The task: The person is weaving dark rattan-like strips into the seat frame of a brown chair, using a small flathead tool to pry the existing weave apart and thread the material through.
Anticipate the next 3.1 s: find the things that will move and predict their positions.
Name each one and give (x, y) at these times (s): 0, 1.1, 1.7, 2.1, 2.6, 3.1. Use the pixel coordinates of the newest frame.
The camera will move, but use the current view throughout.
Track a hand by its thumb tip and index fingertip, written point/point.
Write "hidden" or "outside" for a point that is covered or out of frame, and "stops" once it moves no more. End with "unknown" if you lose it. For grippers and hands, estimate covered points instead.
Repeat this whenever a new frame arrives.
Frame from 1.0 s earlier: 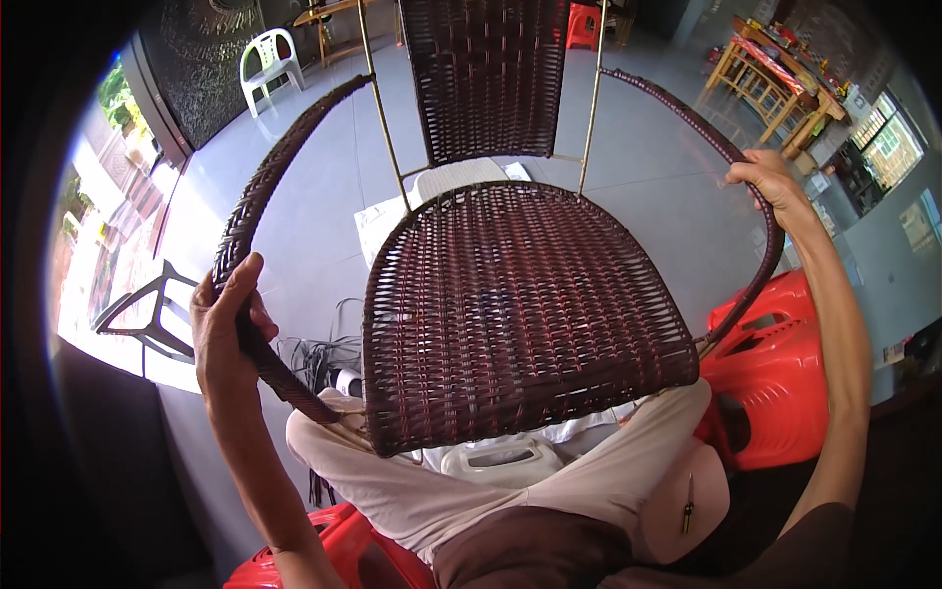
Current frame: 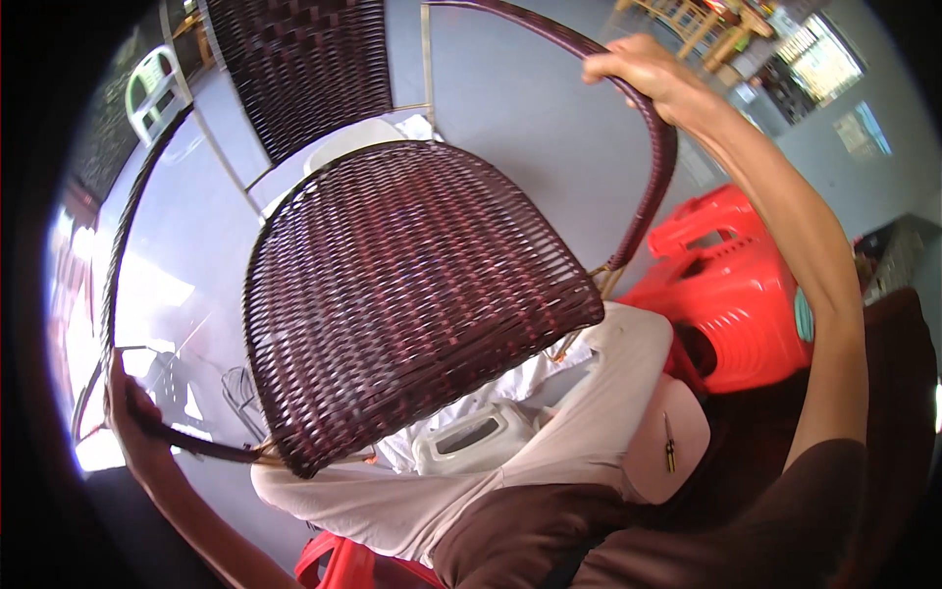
brown woven rattan armchair: (400, 280) (402, 245) stops
left hand: (110, 358)/(123, 359) (304, 443)/(270, 440) (437, 387)/(421, 355) (437, 392)/(425, 358) (442, 379)/(423, 334) (442, 421)/(411, 380)
right hand: (579, 73)/(606, 80) (527, 318)/(516, 307) (436, 369)/(432, 339) (440, 382)/(428, 348) (442, 347)/(433, 314) (460, 358)/(446, 322)

